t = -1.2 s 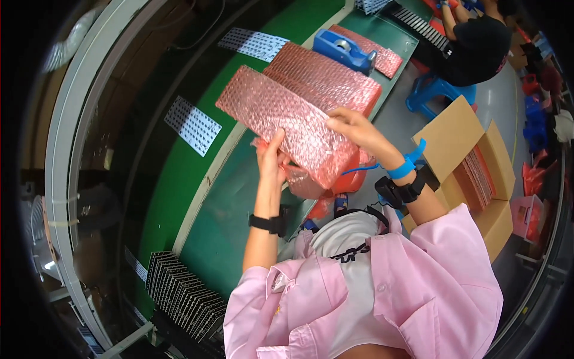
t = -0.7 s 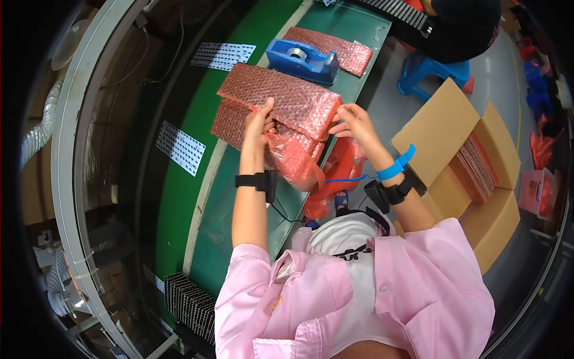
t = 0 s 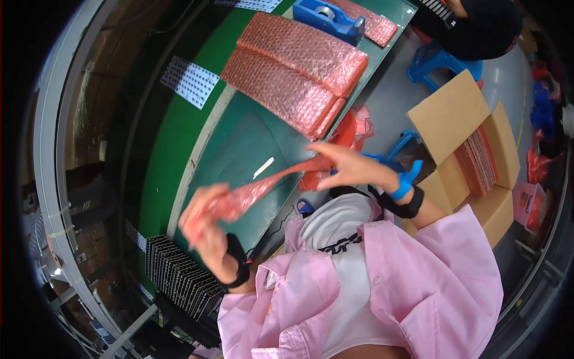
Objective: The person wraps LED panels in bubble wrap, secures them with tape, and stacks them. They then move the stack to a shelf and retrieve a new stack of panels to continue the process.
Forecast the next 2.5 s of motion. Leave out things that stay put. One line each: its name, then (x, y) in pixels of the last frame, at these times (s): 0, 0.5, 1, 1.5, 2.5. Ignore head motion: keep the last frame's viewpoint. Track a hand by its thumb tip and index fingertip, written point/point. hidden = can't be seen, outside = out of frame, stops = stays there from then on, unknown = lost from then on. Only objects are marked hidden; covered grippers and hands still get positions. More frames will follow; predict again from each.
long pink bubble wrap sleeve: (251, 192) (206, 302) (190, 288) (209, 213) (239, 186)
left hand: (204, 220)/(220, 190) (144, 357)/(137, 348) (125, 330)/(115, 316) (150, 191)/(143, 188) (261, 199)/(243, 189)
right hand: (321, 181)/(314, 159) (288, 215)/(280, 214) (314, 215)/(307, 208) (267, 225)/(268, 227) (217, 300)/(213, 300)

